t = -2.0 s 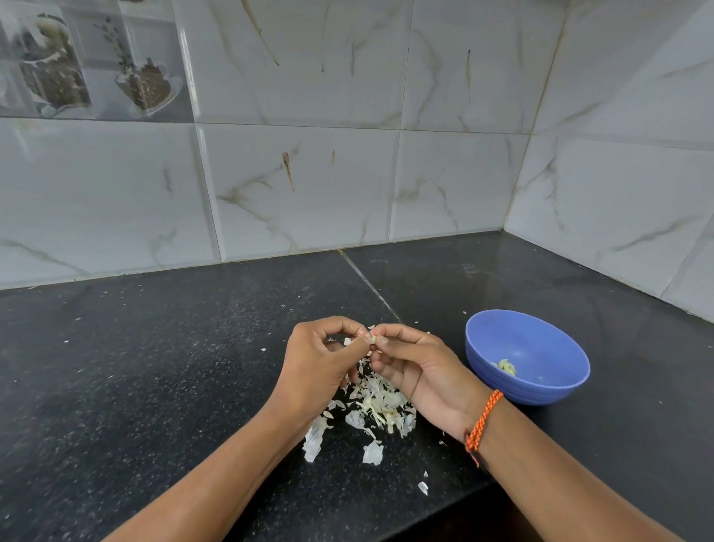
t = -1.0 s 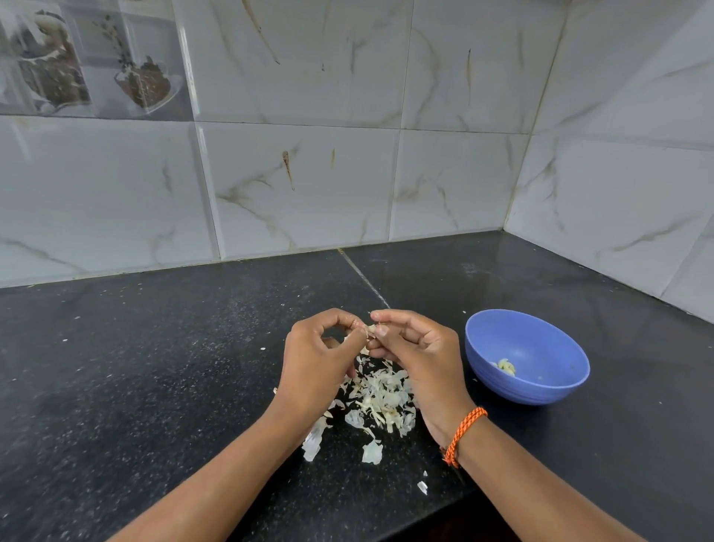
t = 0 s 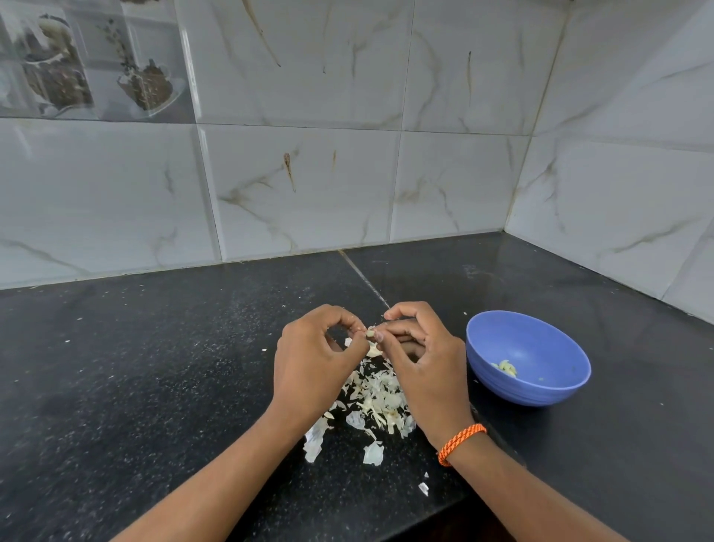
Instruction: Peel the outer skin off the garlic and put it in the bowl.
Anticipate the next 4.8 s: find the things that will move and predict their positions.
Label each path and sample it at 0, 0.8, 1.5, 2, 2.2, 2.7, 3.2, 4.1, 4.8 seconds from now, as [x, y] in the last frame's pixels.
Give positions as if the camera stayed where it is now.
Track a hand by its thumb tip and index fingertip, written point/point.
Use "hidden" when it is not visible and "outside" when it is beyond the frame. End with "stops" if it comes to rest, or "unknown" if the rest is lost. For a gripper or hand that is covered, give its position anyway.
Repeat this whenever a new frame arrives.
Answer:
left hand: [368, 331]/[364, 336] [372, 335]/[371, 313] [371, 332]/[372, 336] [365, 332]/[368, 337] [345, 327]/[365, 331] [350, 325]/[351, 330] [339, 328]/[348, 330] [332, 337]/[342, 336] [344, 326]/[345, 329]
right hand: [378, 333]/[389, 318] [390, 324]/[397, 308] [384, 330]/[378, 322] [378, 335]/[371, 324] [389, 324]/[382, 321] [431, 302]/[439, 289] [502, 314]/[482, 300] [350, 339]/[352, 343] [364, 334]/[358, 333]

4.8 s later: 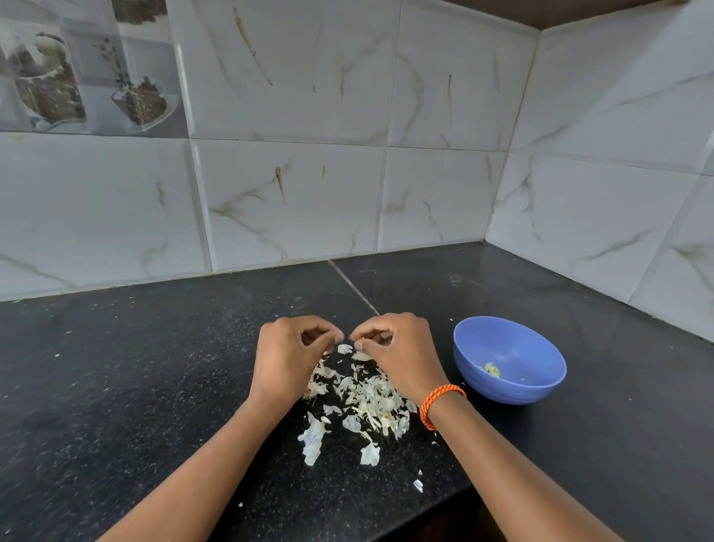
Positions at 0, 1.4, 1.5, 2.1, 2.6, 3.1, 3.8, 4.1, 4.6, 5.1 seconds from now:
small garlic clove: [355, 344] [369, 339] [371, 344] [369, 350] [371, 345] [375, 344] [375, 339] [380, 334] [374, 337] [373, 338]
left hand: [338, 334]/[340, 336] [366, 336]/[363, 340] [369, 341]/[367, 347] [366, 342]/[365, 344] [365, 340]/[366, 343] [372, 344]/[371, 344] [371, 340]/[369, 342] [364, 334]/[368, 301] [367, 333]/[370, 345] [368, 339]/[368, 344]
right hand: [358, 341]/[352, 339] [370, 335]/[379, 304] [376, 339]/[379, 310] [373, 350]/[380, 316] [369, 344]/[384, 311] [372, 346]/[402, 324] [380, 340]/[403, 327] [389, 331]/[407, 322] [380, 335]/[397, 318] [375, 339]/[392, 320]

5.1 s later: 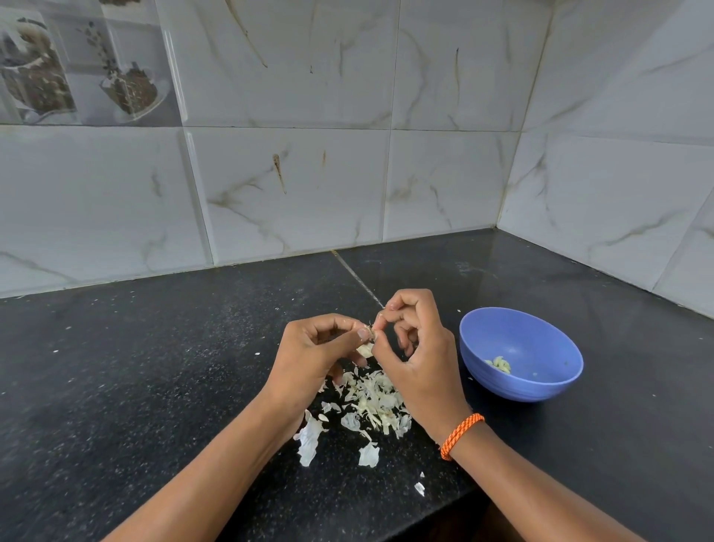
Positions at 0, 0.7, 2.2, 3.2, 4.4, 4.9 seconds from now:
small garlic clove: [371, 332] [368, 337] [363, 327] [361, 326] [471, 319] hidden
left hand: [367, 333]/[366, 339] [361, 336]/[361, 340] [356, 320]/[364, 335] [354, 317]/[359, 332] [336, 330]/[352, 330] [341, 341]/[350, 345]
right hand: [373, 333]/[391, 314] [372, 334]/[379, 308] [371, 325]/[386, 285] [368, 325]/[386, 283] [496, 308]/[474, 295] [417, 324]/[396, 329]

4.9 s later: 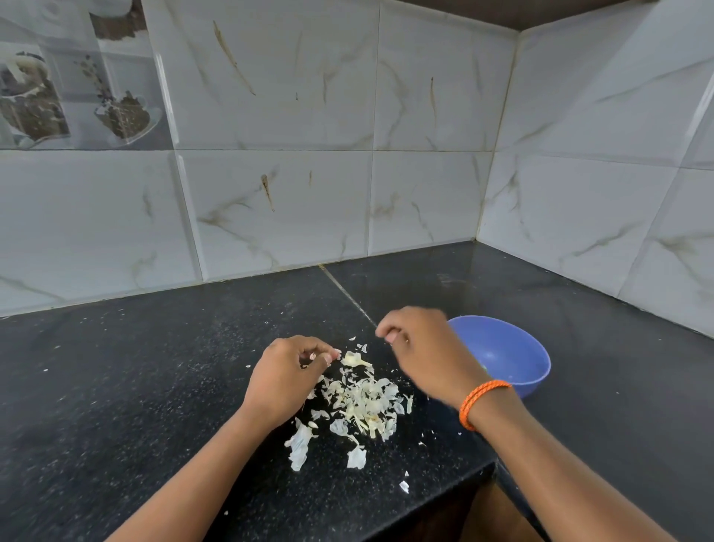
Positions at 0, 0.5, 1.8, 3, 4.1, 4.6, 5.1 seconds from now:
pile of garlic skins: [360, 403] [345, 400] [325, 399] [340, 401] [325, 407] [329, 403] [320, 409]
left hand: [328, 351]/[337, 355] [329, 384]/[334, 372] [317, 362]/[323, 365] [302, 382]/[314, 367] [319, 369]/[318, 352] [334, 356]/[334, 355] [324, 337]/[343, 321]
right hand: [399, 332]/[379, 338] [347, 407]/[347, 373] [345, 379]/[335, 383] [382, 431]/[389, 387] [351, 364]/[360, 378] [352, 352]/[358, 369] [331, 366]/[336, 314]

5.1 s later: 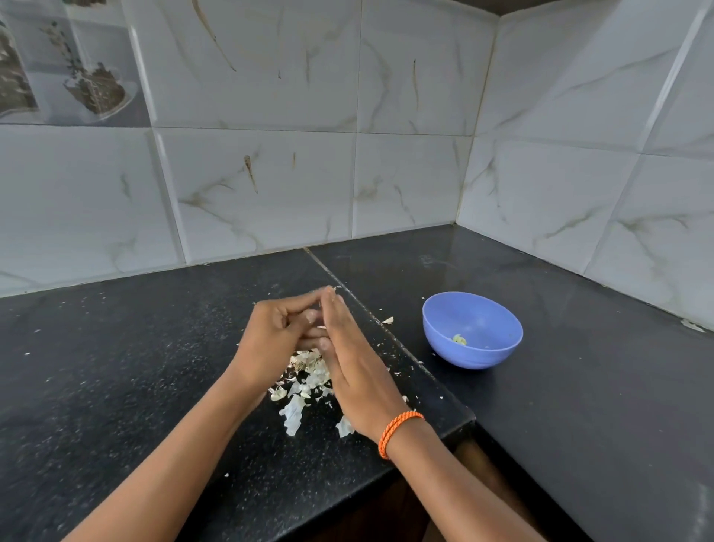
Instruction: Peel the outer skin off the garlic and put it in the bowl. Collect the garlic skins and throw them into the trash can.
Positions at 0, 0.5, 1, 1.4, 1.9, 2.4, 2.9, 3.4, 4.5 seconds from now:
pile of garlic skins: [309, 378] [309, 378] [326, 367] [326, 367] [321, 364] [323, 367] [324, 367] [317, 373] [283, 382]
left hand: [314, 312]/[332, 297] [295, 317]/[303, 305] [308, 311]/[321, 310] [305, 308]/[317, 310] [297, 305]/[305, 304] [308, 321]/[304, 312] [301, 309]/[317, 319] [308, 316]/[322, 317] [238, 315]/[266, 311]
right hand: [322, 339]/[326, 289] [383, 346]/[391, 329] [373, 316]/[379, 314] [394, 316]/[409, 311] [348, 317]/[341, 314] [375, 298]/[382, 310] [358, 333]/[347, 325] [341, 336]/[348, 345] [263, 391]/[274, 338]

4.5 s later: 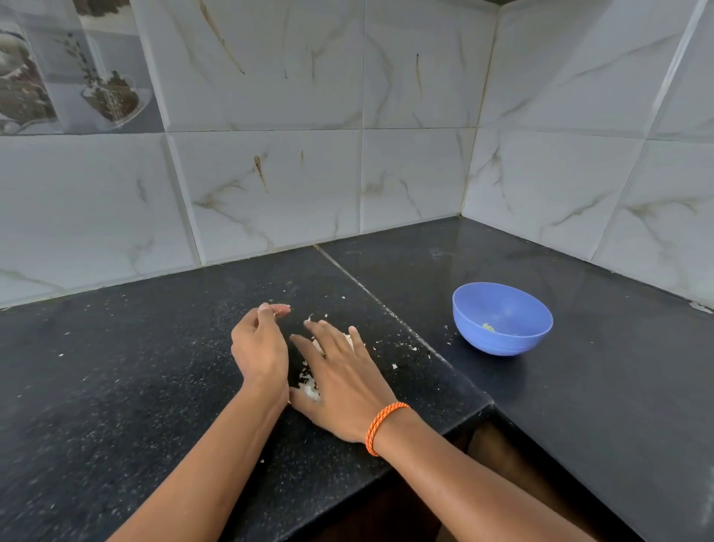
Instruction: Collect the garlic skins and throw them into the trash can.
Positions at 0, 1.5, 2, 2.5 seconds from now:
pile of garlic skins: [316, 371] hidden [329, 350] [295, 367]
left hand: [261, 311]/[286, 307] [281, 318]/[284, 306] [294, 304]/[313, 302] [274, 340]/[298, 325]
right hand: [290, 382]/[296, 332] [300, 346]/[316, 347] [331, 304]/[343, 338] [300, 329]/[289, 339]

